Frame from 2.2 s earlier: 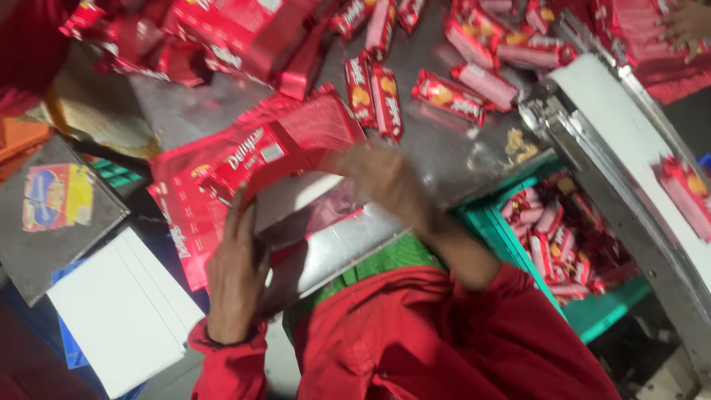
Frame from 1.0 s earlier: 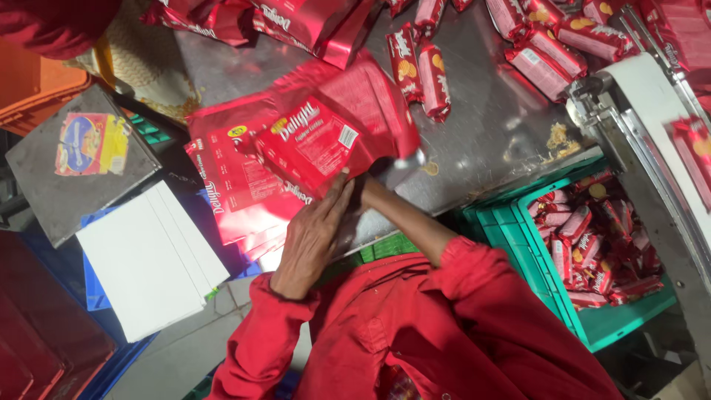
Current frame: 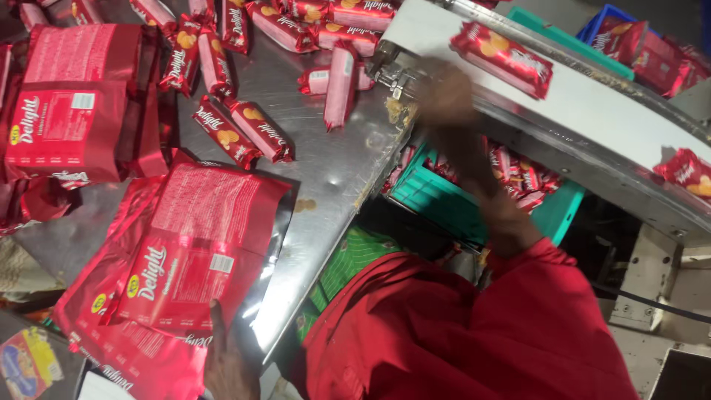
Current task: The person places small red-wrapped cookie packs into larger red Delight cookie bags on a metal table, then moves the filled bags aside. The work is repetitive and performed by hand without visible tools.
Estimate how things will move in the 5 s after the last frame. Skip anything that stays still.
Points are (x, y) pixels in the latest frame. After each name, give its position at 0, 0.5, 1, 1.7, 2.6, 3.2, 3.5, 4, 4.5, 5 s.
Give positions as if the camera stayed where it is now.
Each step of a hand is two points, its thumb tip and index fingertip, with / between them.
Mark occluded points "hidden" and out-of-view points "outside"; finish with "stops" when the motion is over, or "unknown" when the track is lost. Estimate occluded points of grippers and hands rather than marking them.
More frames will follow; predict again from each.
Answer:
red Delight cookie bag: (200, 250) (191, 248) (197, 242) (215, 222) (207, 241) (199, 241) (192, 240) (197, 238) (198, 233) (201, 226)
small red cookie pack: (340, 84) (340, 84) (340, 84) (340, 84) (351, 197) (297, 165) (301, 196) (273, 266) (256, 282) hidden
small red cookie pack: (322, 81) (322, 81) (322, 81) (322, 81) (341, 143) (320, 135) (292, 166) (269, 196) (249, 224) hidden
small red cookie pack: (502, 59) (537, 76) (419, 69) hidden hidden hidden hidden hidden hidden hidden
small red cookie pack: (687, 174) (644, 148) (482, 142) hidden hidden hidden hidden hidden hidden hidden
left hand: (241, 327)/(243, 311) (239, 328)/(230, 302) (216, 334)/(178, 294) (276, 303)/(255, 279) (243, 333)/(239, 301) (231, 338)/(228, 297) (232, 329)/(209, 296) (239, 335)/(230, 303) (248, 318)/(228, 285) (268, 309)/(257, 282)
right hand: (415, 100)/(407, 82) (528, 113)/(568, 74) (423, 98)/(436, 78) (261, 215)/(258, 208) (365, 190)/(349, 169) (324, 179)/(300, 140) (333, 198)/(300, 176) (298, 233)/(263, 240) (277, 252)/(243, 246) (281, 212)/(272, 183)

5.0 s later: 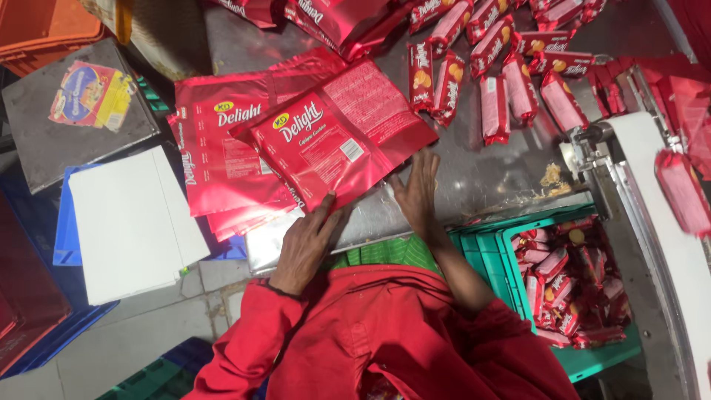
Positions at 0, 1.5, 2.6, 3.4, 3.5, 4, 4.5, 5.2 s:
red Delight cookie bag: (336, 131) (343, 7) hidden hidden hidden hidden hidden hidden
red Delight cookie bag: (228, 128) (312, 153) (312, 152) (330, 160) (329, 158) (331, 153) (332, 142) (364, 164)
small red cookie pack: hidden hidden hidden outside outside (670, 265) (697, 266) hidden
small red cookie pack: hidden hidden hidden hidden hidden outside outside (407, 244)
left hand: (325, 232)/(338, 206) (296, 194)/(298, 175) (296, 171)/(297, 165) (308, 187)/(311, 188) (314, 190)/(321, 192) (312, 193)/(321, 174) (277, 202)/(299, 172) (357, 251)/(378, 209)
right hand: (388, 174)/(405, 149) (391, 0)/outside (613, 174)/(646, 156) unknown

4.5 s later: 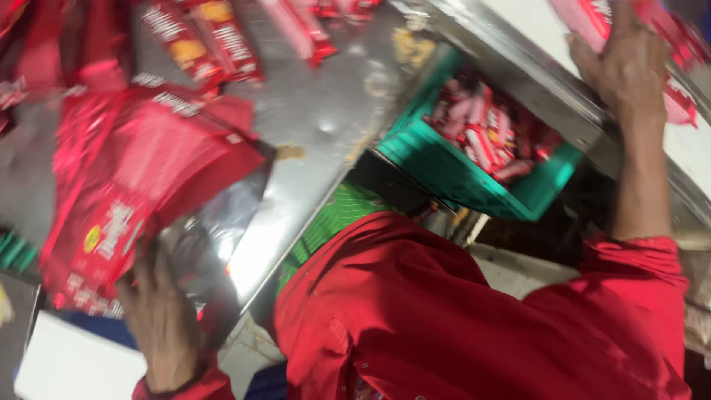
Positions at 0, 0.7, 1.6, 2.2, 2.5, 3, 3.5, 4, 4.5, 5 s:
red Delight cookie bag: (156, 189) (214, 176) (174, 150) (155, 162) (164, 166) (144, 177) (140, 187) (128, 188) (131, 192) (179, 158)
small red cookie pack: (672, 98) (314, 218) hidden hidden hidden hidden hidden hidden hidden hidden
small red cookie pack: hidden (284, 19) (284, 19) (284, 19) (284, 19) (283, 7) (242, 127) hidden hidden hidden
small red cookie pack: hidden outside outside outside outside outside (286, 42) (286, 42) (281, 155) hidden
left hand: (167, 282)/(157, 240) (278, 261)/(257, 216) (208, 267)/(165, 211) (190, 275)/(182, 237) (197, 256)/(183, 233) (182, 277)/(160, 250) (159, 284)/(119, 241) (178, 285)/(138, 248) (184, 270)/(134, 232) (221, 263)/(194, 226)
right hand: (577, 49)/(614, 21) (263, 191)/(247, 168) (192, 193)/(171, 170) (179, 176)/(158, 152) (188, 206)/(164, 182) (302, 34)/outside (277, 149)/(260, 108) (263, 136)/(228, 116) (278, 166)/(257, 139) (226, 202)/(202, 187)

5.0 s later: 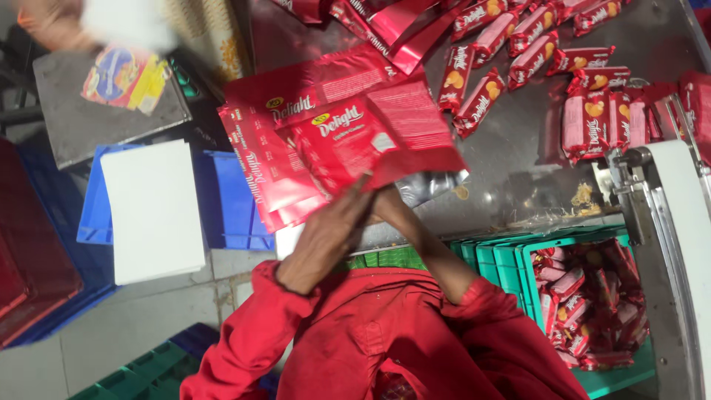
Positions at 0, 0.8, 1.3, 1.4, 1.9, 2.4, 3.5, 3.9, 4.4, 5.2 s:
red Delight cookie bag: (372, 139) (366, 162) (372, 153) (369, 155) (373, 145) (376, 139) (357, 159) (354, 161) (363, 151) (371, 153)
small red cookie pack: (455, 78) (454, 78) (484, 115) (507, 139) (346, 250) (396, 209) hidden hidden hidden hidden
small red cookie pack: (479, 103) (464, 119) (526, 145) (520, 134) (390, 200) hidden hidden hidden hidden hidden
small red cookie pack: (574, 126) (574, 126) (574, 126) (574, 126) (574, 126) (574, 126) (574, 126) (514, 136) (462, 203) hidden
small red cookie pack: (595, 122) (595, 122) (595, 122) (595, 122) (595, 122) (595, 122) (595, 122) (543, 130) (519, 141) (518, 144)
left hand: (348, 223)/(369, 186) (329, 245)/(332, 234) (327, 245)/(335, 228) (326, 244)/(334, 221) (324, 228)/(336, 194) (350, 218)/(354, 174) (311, 249)/(317, 239) (312, 248)/(321, 234) (321, 247)/(335, 209) (327, 246)/(337, 222)
right hand: (347, 189)/(343, 166) (447, 72)/(484, 56) (469, 139)/(497, 94) (490, 162)/(515, 116) (375, 256)/(346, 231) (395, 213)/(385, 186) (545, 138)/(559, 131) (503, 157)/(532, 130) (463, 211)/(457, 190) (513, 166)/(508, 135)

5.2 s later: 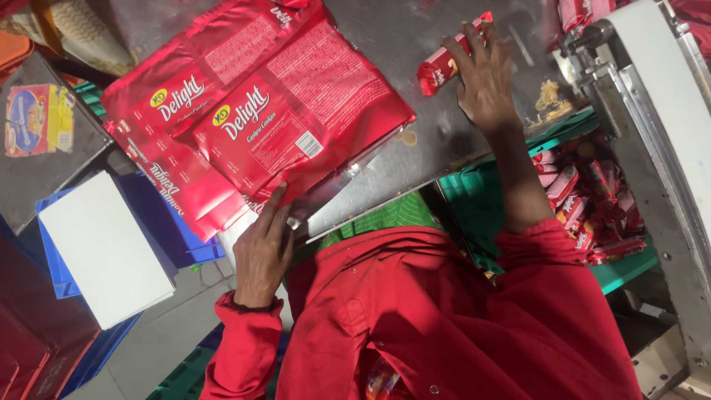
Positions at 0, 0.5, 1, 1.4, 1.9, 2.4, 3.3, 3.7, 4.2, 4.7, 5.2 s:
red Delight cookie bag: (300, 117) (304, 109) (307, 114) (294, 112) (281, 124) (300, 121) (355, 131) (427, 133) outside outside hidden
red Delight cookie bag: (206, 78) (206, 78) (206, 78) (206, 78) (206, 78) (206, 78) (244, 91) (284, 108) (318, 139) (321, 147) (309, 130)
stack of flat red Delight bags: (172, 150) (172, 150) (172, 150) (172, 150) (172, 150) (172, 150) (214, 116) (259, 126) (286, 155) (285, 157) (277, 154)
small red cookie pack: (453, 56) (337, 205) hidden hidden hidden hidden hidden hidden hidden hidden hidden
left hand: (287, 230)/(287, 203) (294, 227)/(288, 188) (301, 221)/(307, 197) (281, 224)/(290, 196) (379, 134)/(371, 86) (361, 156)/(363, 110) (190, 70)/(167, 49) (246, 74)/(213, 59) (293, 110)/(288, 101) (292, 122)/(296, 109) (289, 109)/(291, 100)
right hand: (465, 80)/(449, 46) (354, 208)/(332, 192) (331, 189)/(324, 170) (350, 162)/(344, 147) (393, 109)/(398, 110) (419, 145)/(415, 139) (372, 184)/(361, 140) (476, 168)/(495, 103) outside outside (398, 57)/(388, 39)

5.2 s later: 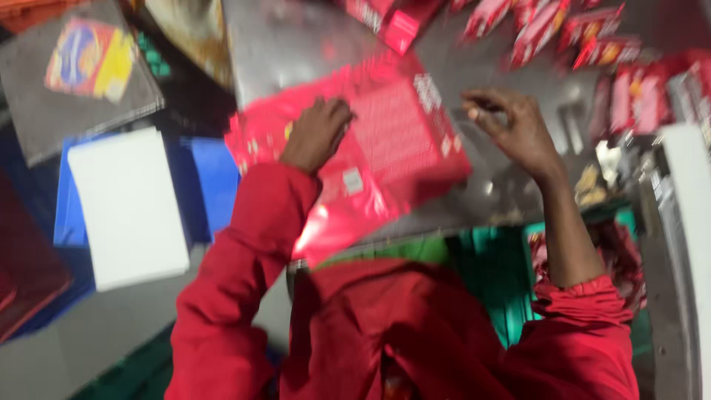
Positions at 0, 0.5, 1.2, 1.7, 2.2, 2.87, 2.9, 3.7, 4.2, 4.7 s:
red Delight cookie bag: (355, 150) (345, 147) (337, 142) (345, 142) (341, 137) (341, 128) (340, 131) (350, 125) (356, 131) (421, 140)
stack of flat red Delight bags: (333, 167) (286, 173) stops
small red cookie pack: hidden hidden hidden (459, 2) (456, 119) (454, 59) (451, 61) (466, 78) (485, 118) hidden
small red cookie pack: hidden hidden hidden (489, 6) (510, 123) (508, 137) (508, 137) (538, 145) (522, 210) hidden
left hand: (347, 127)/(352, 119) (350, 187)/(356, 181) (323, 225)/(330, 203) (315, 220)/(325, 196) (314, 211)/(317, 191) (297, 215)/(300, 191) (298, 213)/(301, 191) (311, 187)/(329, 152) (342, 183)/(344, 136) (414, 224)/(437, 196)
right hand: (471, 113)/(465, 95) (440, 194)/(438, 173) (395, 168)/(387, 157) (438, 9)/outside (457, 148)/(466, 106) (453, 89)/(476, 61) (453, 92)/(475, 64) (465, 112)/(493, 82) (505, 149)/(491, 147) (410, 126)/(411, 112)

